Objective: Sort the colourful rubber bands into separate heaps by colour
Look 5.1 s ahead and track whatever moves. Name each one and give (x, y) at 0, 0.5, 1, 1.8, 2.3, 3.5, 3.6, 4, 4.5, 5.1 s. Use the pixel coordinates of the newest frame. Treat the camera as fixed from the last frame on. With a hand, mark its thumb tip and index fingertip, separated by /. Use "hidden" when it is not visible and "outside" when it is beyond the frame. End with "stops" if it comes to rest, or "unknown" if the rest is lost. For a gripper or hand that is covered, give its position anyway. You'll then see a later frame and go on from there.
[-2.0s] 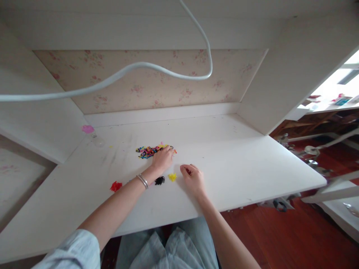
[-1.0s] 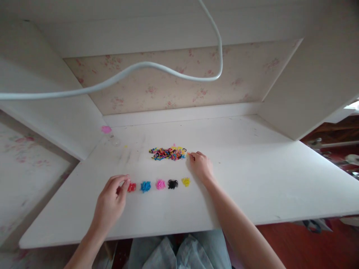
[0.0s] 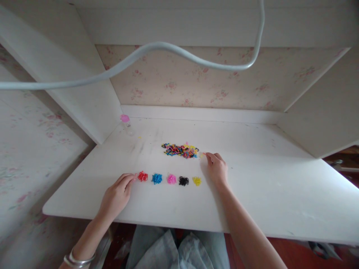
red rubber band: (204, 153) (205, 153) (205, 154) (138, 174) hidden hidden hidden hidden hidden hidden
left hand: (134, 182)/(136, 177) (133, 183)/(138, 176) (131, 180)/(133, 176) (128, 177)/(131, 175) (127, 177)/(130, 175) (200, 148)/(198, 151) (201, 149)/(199, 150) (199, 149)/(198, 150) (199, 145)/(200, 146) (197, 148)/(198, 147)
right hand: (208, 156)/(205, 154) (210, 155)/(206, 154) (209, 156)/(207, 156) (143, 181)/(143, 182) (150, 183)/(148, 187) (216, 168)/(212, 169) stops

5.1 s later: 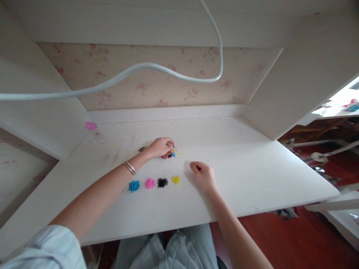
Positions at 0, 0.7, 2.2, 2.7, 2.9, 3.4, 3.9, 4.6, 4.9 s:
yellow rubber band: (181, 154) (181, 154) (181, 154) (181, 155) (179, 170) (176, 178) hidden hidden hidden
black rubber band: (173, 146) (161, 176) hidden hidden hidden hidden hidden hidden hidden
left hand: (173, 148)/(174, 147) (158, 176)/(161, 178) (97, 202)/(95, 200) (101, 205)/(99, 202) (101, 206)/(100, 201) (102, 206)/(101, 202) (134, 176)/(137, 175) (163, 144)/(164, 145) (166, 147)/(163, 146)
right hand: (193, 164)/(189, 166) (191, 166)/(188, 167) (187, 164)/(185, 162) (183, 157)/(182, 158) (181, 168)/(180, 170) (179, 179)/(177, 179) (182, 177)/(179, 179) stops

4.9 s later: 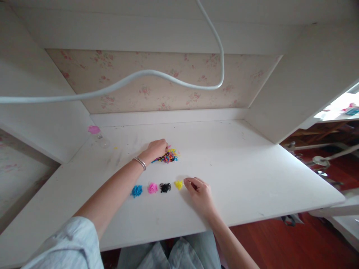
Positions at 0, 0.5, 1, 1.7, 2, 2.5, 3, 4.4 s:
yellow rubber band: hidden hidden hidden (167, 149) (165, 149) (177, 176) (181, 182) hidden
left hand: (169, 150)/(166, 149) (168, 150)/(166, 149) (166, 149)/(168, 147) (166, 147)/(167, 147) (165, 149)/(165, 148) (176, 175)/(178, 176) (181, 178)/(181, 182) (95, 209)/(97, 207)
right hand: (187, 181)/(183, 184) (187, 181)/(183, 184) (187, 181)/(183, 184) (187, 182)/(183, 184) (187, 182)/(183, 185) (187, 183)/(184, 185) (188, 183)/(184, 185) (181, 157)/(179, 158)

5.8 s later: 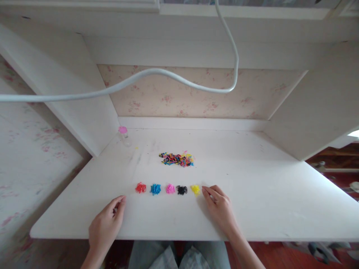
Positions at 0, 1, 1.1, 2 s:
right hand: (205, 190)/(201, 189) (202, 176)/(199, 177) (198, 171)/(196, 170) (197, 164)/(195, 167)

